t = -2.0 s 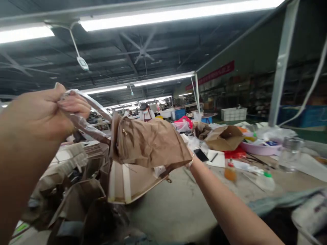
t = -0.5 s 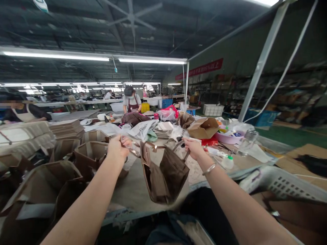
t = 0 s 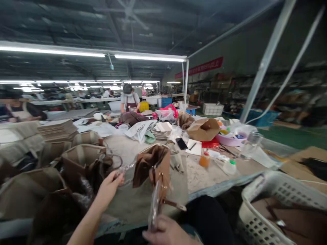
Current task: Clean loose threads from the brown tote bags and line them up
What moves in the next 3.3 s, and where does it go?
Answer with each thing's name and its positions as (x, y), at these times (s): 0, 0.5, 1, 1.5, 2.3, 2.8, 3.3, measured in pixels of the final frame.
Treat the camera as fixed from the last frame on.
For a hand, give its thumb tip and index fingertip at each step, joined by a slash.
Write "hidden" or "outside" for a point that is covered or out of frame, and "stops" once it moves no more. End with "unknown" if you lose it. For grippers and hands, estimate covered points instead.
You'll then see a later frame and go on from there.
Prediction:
brown tote bag: (154, 174) (155, 178) (151, 181) (151, 180) stops
left hand: (122, 176)/(122, 174) (137, 178)/(135, 167) (138, 175)/(137, 169) (137, 172)/(138, 170) stops

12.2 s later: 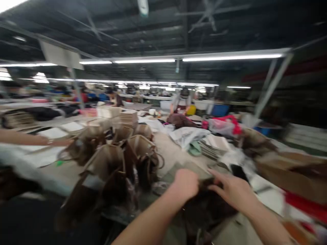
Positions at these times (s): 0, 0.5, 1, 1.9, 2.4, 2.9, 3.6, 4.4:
brown tote bag: (205, 208) (204, 215) (206, 212) (207, 213) (211, 217) (211, 210) (210, 214) (210, 215)
left hand: (206, 186)/(204, 189) (198, 180)/(194, 181) (197, 180)/(193, 180) (200, 186)/(203, 177) (215, 189)/(208, 184) (213, 184)/(209, 184) (211, 180)/(207, 181) (215, 179)/(209, 180)
right hand: (209, 182)/(206, 170) (218, 182)/(218, 179) (217, 182)/(218, 179) (218, 181)/(219, 180) (218, 182)/(218, 184) (217, 182)/(219, 184) (224, 183)/(225, 178) (225, 181)/(227, 181)

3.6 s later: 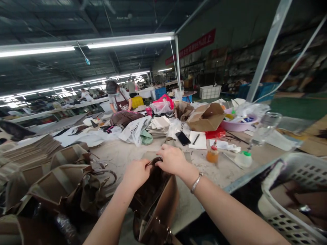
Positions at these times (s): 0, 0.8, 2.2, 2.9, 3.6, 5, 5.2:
brown tote bag: (156, 199) (156, 200) (156, 200) (159, 196) (169, 203) (172, 200) (172, 200)
left hand: (150, 166)/(149, 169) (153, 163)/(151, 166) (156, 160)/(153, 164) (148, 159)/(147, 160) (154, 179)/(158, 171) (175, 173)/(175, 170) (175, 172)/(172, 171)
right hand: (158, 162)/(159, 157) (158, 160)/(161, 158) outside/(168, 206) outside/(171, 204) (200, 181)/(186, 167) (187, 172)/(187, 176) (187, 172)/(189, 178)

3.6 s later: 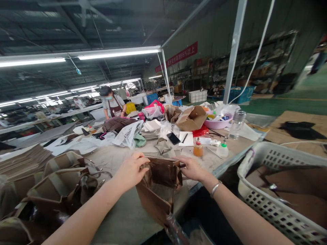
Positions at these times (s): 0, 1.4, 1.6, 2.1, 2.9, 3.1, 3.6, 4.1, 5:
left hand: (146, 168)/(149, 163) (163, 163)/(163, 161) (163, 162)/(161, 162) (162, 160)/(159, 162) (153, 163)/(152, 156) (148, 164)/(145, 161) (146, 160)/(143, 162) (146, 158)/(143, 161) (144, 158)/(143, 161)
right hand: (184, 168)/(172, 158) (173, 161)/(173, 165) (173, 161)/(174, 166) (172, 161)/(174, 167) (167, 161)/(171, 166) (166, 161)/(170, 167) (167, 162)/(171, 168) (167, 160)/(173, 167) (155, 161)/(160, 163)

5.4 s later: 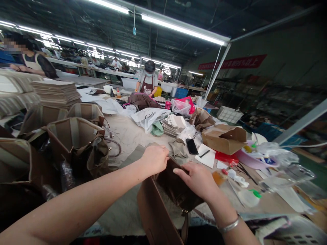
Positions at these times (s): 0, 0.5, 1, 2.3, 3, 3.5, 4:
left hand: (168, 158)/(165, 159) (168, 171)/(168, 150) (159, 164)/(168, 157) (162, 165)/(164, 154) (166, 161)/(164, 163) (167, 164)/(164, 156) (167, 161)/(167, 161)
right hand: (177, 169)/(181, 173) (174, 161)/(178, 166) (179, 170)/(183, 177) (177, 159)/(177, 163) (177, 159)/(177, 162) (178, 160)/(177, 162) (177, 161)/(177, 159)

